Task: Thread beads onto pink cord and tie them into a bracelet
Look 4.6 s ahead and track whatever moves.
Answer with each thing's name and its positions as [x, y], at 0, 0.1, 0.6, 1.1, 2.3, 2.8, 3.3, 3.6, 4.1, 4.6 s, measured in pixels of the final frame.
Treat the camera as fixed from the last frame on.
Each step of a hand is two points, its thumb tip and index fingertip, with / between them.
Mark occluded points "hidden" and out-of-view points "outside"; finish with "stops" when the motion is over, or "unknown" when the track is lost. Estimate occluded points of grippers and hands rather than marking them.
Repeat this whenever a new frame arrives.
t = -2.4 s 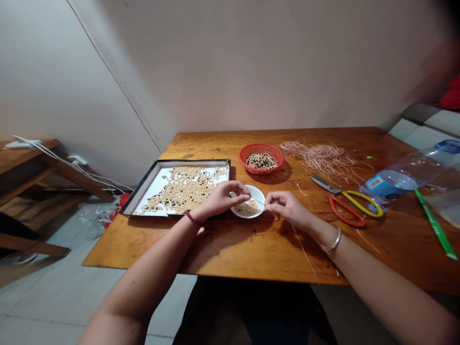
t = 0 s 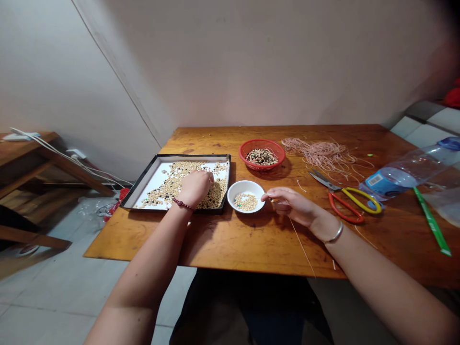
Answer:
pink cord with threaded beads: [272, 200] [272, 200] [272, 200] [264, 195] [262, 199] [259, 198] [258, 197] [258, 198] [260, 200] [270, 197]
left hand: [211, 182]/[212, 185] [213, 182]/[212, 184] [210, 181]/[209, 186] [237, 181]/[236, 180] [249, 194]/[249, 186] [250, 194]/[250, 188] [251, 194]/[251, 196] [253, 196]/[252, 197] [252, 193]/[252, 191] [241, 187]/[240, 188]
right hand: [269, 197]/[263, 200] [268, 196]/[263, 200] [268, 196]/[264, 200] [262, 196]/[259, 201] [264, 199]/[262, 207] [260, 200]/[257, 206] [263, 190]/[254, 200] [262, 193]/[254, 199] [259, 198]/[258, 206] [266, 193]/[263, 197]

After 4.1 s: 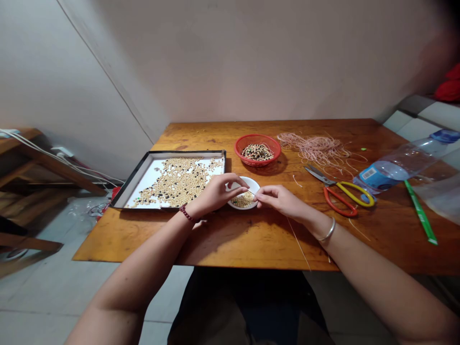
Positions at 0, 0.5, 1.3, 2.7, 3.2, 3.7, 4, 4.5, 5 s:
pink cord with threaded beads: [255, 196] [265, 194] [265, 194] [260, 192] stops
left hand: [247, 189]/[247, 187] [236, 184]/[235, 185] [215, 186]/[214, 187] [211, 176]/[210, 177] [215, 188]/[214, 189] [214, 183]/[214, 185] [235, 183]/[234, 182] [245, 187]/[240, 184] [245, 186]/[239, 184]
right hand: [255, 195]/[253, 202] [261, 189]/[259, 194] [262, 191]/[257, 194] [258, 192]/[257, 198] stops

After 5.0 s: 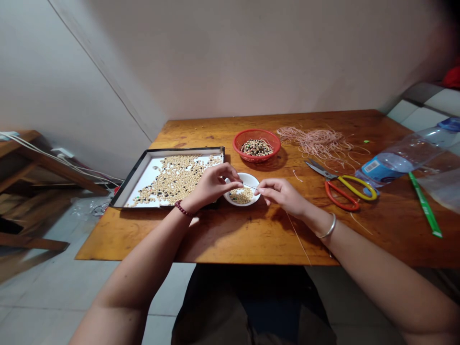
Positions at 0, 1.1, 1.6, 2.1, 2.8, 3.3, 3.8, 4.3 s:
left hand: [244, 183]/[237, 181] [246, 188]/[242, 185] [245, 188]/[242, 185] [247, 193]/[245, 189] [229, 174]/[228, 171] [202, 182]/[199, 182] [207, 181]/[203, 182] [235, 184]/[237, 183]
right hand: [258, 190]/[256, 196] [256, 192]/[255, 199] [258, 183]/[247, 196] [254, 191]/[246, 198] [253, 194]/[251, 200] [259, 187]/[253, 191] [259, 189]/[252, 192] [253, 193]/[254, 204]

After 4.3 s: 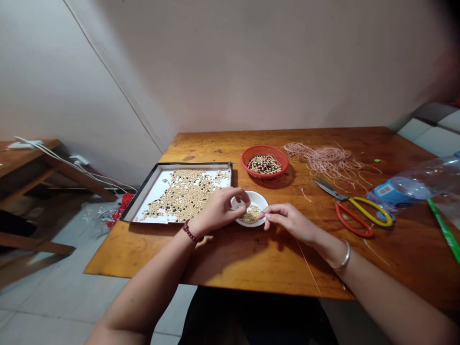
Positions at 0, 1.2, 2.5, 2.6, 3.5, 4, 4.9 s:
left hand: [245, 204]/[247, 203] [256, 209]/[256, 207] [257, 212]/[257, 211] [257, 213]/[257, 211] [255, 218]/[253, 215] [206, 184]/[207, 180] [205, 192]/[205, 193]
right hand: [263, 214]/[263, 226] [271, 214]/[259, 216] [268, 211]/[260, 214] [268, 212]/[261, 216] [260, 209]/[252, 220] [261, 205]/[260, 215] [262, 209]/[251, 211]

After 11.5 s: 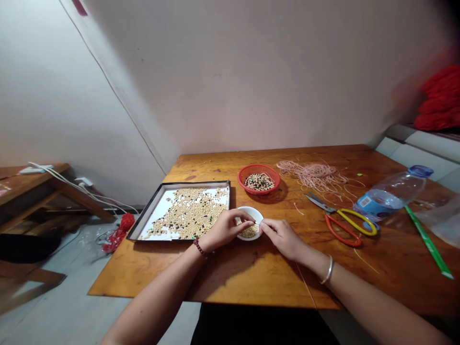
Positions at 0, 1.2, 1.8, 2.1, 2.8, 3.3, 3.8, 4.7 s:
pink cord with threaded beads: [259, 224] [261, 231] [259, 223] [258, 222] [272, 225] stops
left hand: [253, 225]/[253, 225] [256, 231]/[257, 235] [252, 229]/[255, 229] [249, 224]/[250, 223] [209, 209]/[222, 204] [212, 206]/[219, 205] [217, 207]/[218, 208] [217, 206]/[216, 208]
right hand: [260, 225]/[261, 238] [261, 224]/[260, 241] [258, 223]/[258, 234] [258, 223]/[260, 230] [266, 219]/[272, 226] [266, 219]/[274, 227] [265, 219]/[273, 227] [264, 219]/[268, 225]

